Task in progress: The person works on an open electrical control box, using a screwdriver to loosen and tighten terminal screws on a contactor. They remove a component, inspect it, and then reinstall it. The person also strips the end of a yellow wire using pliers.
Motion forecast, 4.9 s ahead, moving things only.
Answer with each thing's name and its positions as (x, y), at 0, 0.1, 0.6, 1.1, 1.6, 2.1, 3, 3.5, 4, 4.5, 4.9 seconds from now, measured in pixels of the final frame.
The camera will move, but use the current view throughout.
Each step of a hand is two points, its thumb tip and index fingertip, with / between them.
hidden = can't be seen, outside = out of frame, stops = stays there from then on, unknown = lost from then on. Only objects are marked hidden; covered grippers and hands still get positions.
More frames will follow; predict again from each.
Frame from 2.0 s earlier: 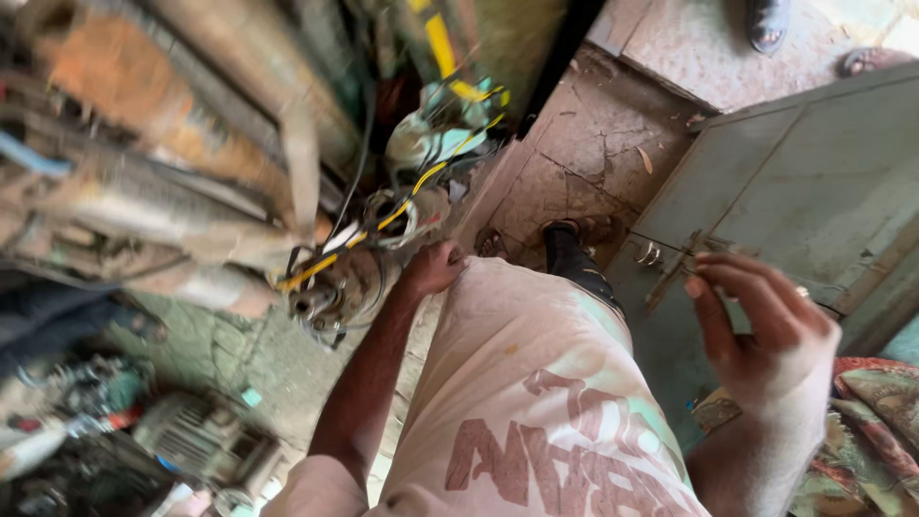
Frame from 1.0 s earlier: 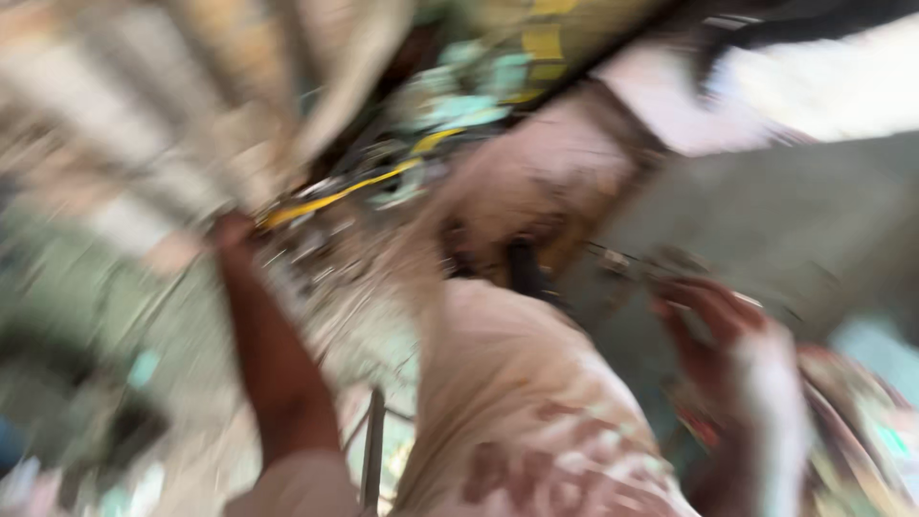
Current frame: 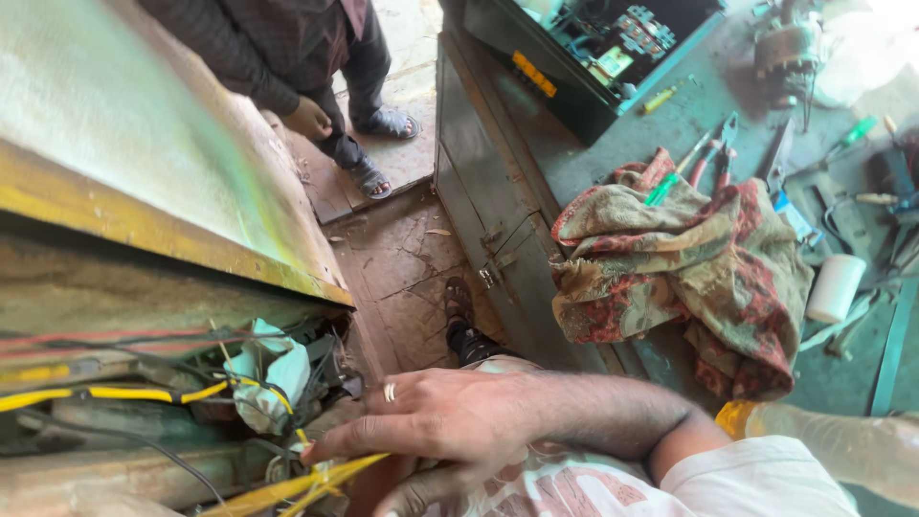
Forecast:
yellow wire: (309, 481) (334, 464) (450, 318) (477, 274) (450, 176) (462, 133) (514, 111) (528, 126) (525, 159) (527, 169) (511, 171)
red-and-black-handled pliers: (719, 149) (719, 149) (719, 149) (719, 149) (719, 149) (719, 149) (719, 149) (812, 34) (724, 46) (648, 115) (720, 119)
green-handled screwdriver: (676, 172) (676, 172) (676, 172) (676, 172) (676, 172) (725, 186) (699, 189) stops
left hand: (448, 437)/(442, 403) (478, 436)/(472, 394) (400, 255)/(422, 241) (482, 188)/(496, 221) (451, 206)/(460, 220) (446, 148)/(450, 160) (509, 115)/(486, 122) (515, 131)/(511, 144) (511, 164)/(503, 174) (514, 174)/(509, 180) (507, 181)/(506, 178)
right hand: (390, 505)/(331, 448) (407, 481)/(356, 433) (499, 365)/(487, 339) (544, 377)/(543, 362) (736, 167)/(755, 162) (709, 215)/(745, 208) (716, 184)/(723, 163) (831, 146)/(815, 162) (707, 230)/(677, 223) (626, 241)/(617, 213) (686, 263)/(705, 252)

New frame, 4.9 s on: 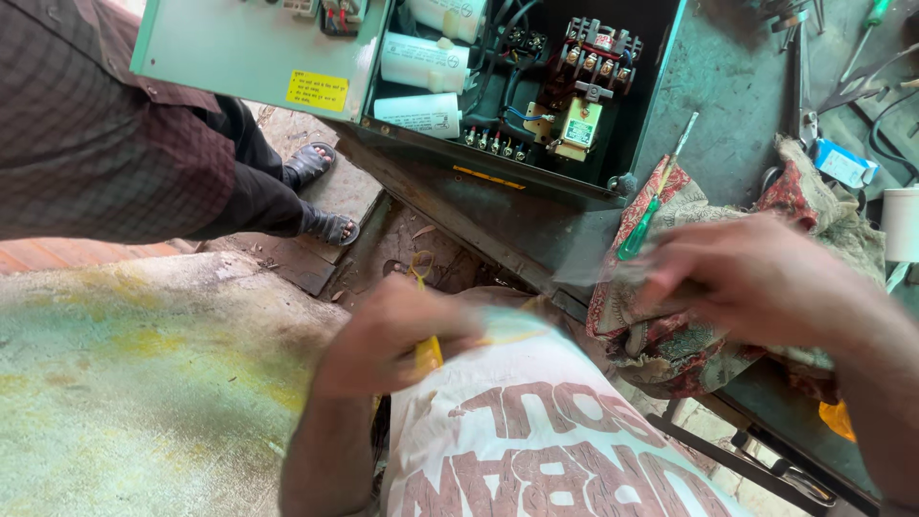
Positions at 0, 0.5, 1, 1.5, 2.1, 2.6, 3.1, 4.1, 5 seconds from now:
yellow wire: (445, 345) (446, 284) (428, 305) (474, 314) (469, 298) (476, 297) (483, 305) (478, 294) (454, 280)
red-and-black-handled pliers: (632, 273) (572, 281) (795, 189) (603, 268) (659, 331) (604, 269) (644, 342) (653, 332) (670, 304)
left hand: (447, 348)/(447, 336) (483, 281)/(489, 298) (445, 315)/(448, 334) (463, 313)/(457, 339) (465, 314)/(464, 312) (465, 301)/(461, 318) (474, 319)/(475, 308) (473, 307)/(475, 308) (458, 292)/(460, 299)
right hand: (673, 305)/(687, 282) (580, 312)/(611, 292) (743, 212)/(755, 220) (626, 278)/(614, 206) (660, 365)/(623, 345) (646, 270)/(612, 196) (673, 381)/(624, 357) (677, 363)/(653, 362) (680, 312)/(677, 322)

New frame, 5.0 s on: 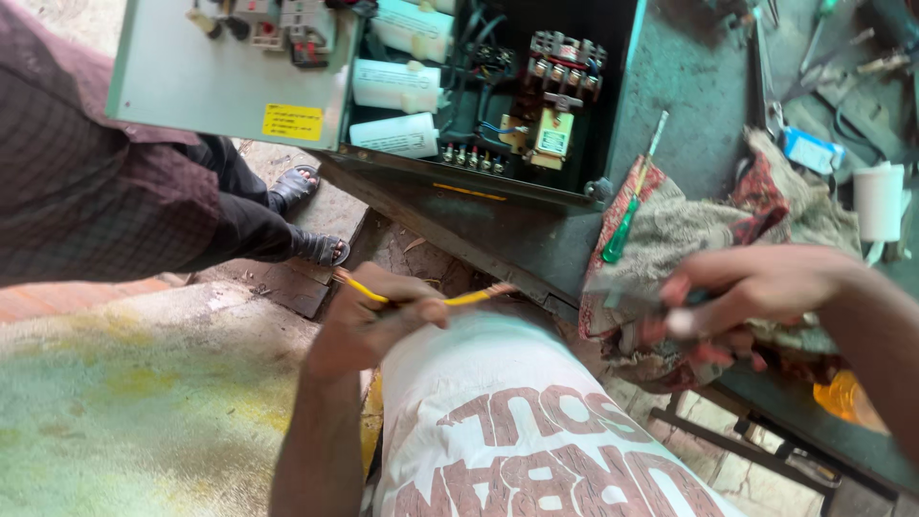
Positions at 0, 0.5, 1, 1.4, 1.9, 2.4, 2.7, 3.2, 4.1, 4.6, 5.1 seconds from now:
yellow wire: (445, 302) (430, 335) (462, 370) (488, 399) (473, 436) (529, 496) (513, 456) (509, 450) (519, 443) (525, 452) (535, 430)
red-and-black-handled pliers: (661, 304) (666, 177) (667, 160) (668, 146) (670, 128) stops
left hand: (450, 314)/(453, 320) (422, 343)/(432, 351) unknown
right hand: (671, 312)/(669, 321) (623, 199)/(629, 170) (484, 306)/(455, 275) (498, 329)/(468, 294) (518, 404)/(513, 385) (555, 479)/(533, 466) (562, 443)/(555, 419) (529, 388)/(521, 362) (520, 379)/(565, 412) (553, 400)/(525, 408) (575, 413)/(567, 398)

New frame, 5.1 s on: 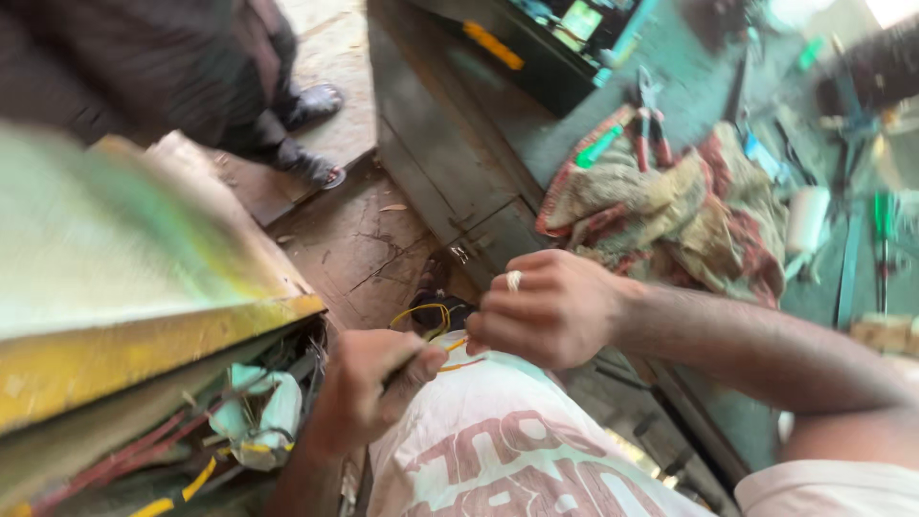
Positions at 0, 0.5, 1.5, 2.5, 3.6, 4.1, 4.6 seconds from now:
yellow wire: (451, 346) (531, 303) (582, 207) (564, 197) (443, 119) (444, 150) hidden
green-handled screwdriver: (609, 136) (609, 136) (609, 136) (609, 136) (663, 191) (624, 141) (573, 126)
left hand: (448, 355)/(424, 368) (514, 302)/(496, 322) (577, 201)/(544, 199) (564, 193)/(521, 198) (449, 124)/(449, 143) (441, 154)/(444, 157) (430, 173)/(437, 170)
right hand: (491, 340)/(488, 325) (590, 294)/(578, 268) (602, 211)/(611, 229) (659, 168)/(638, 180) (666, 180)/(667, 151) (685, 33)/(648, 67) outside/(594, 9)

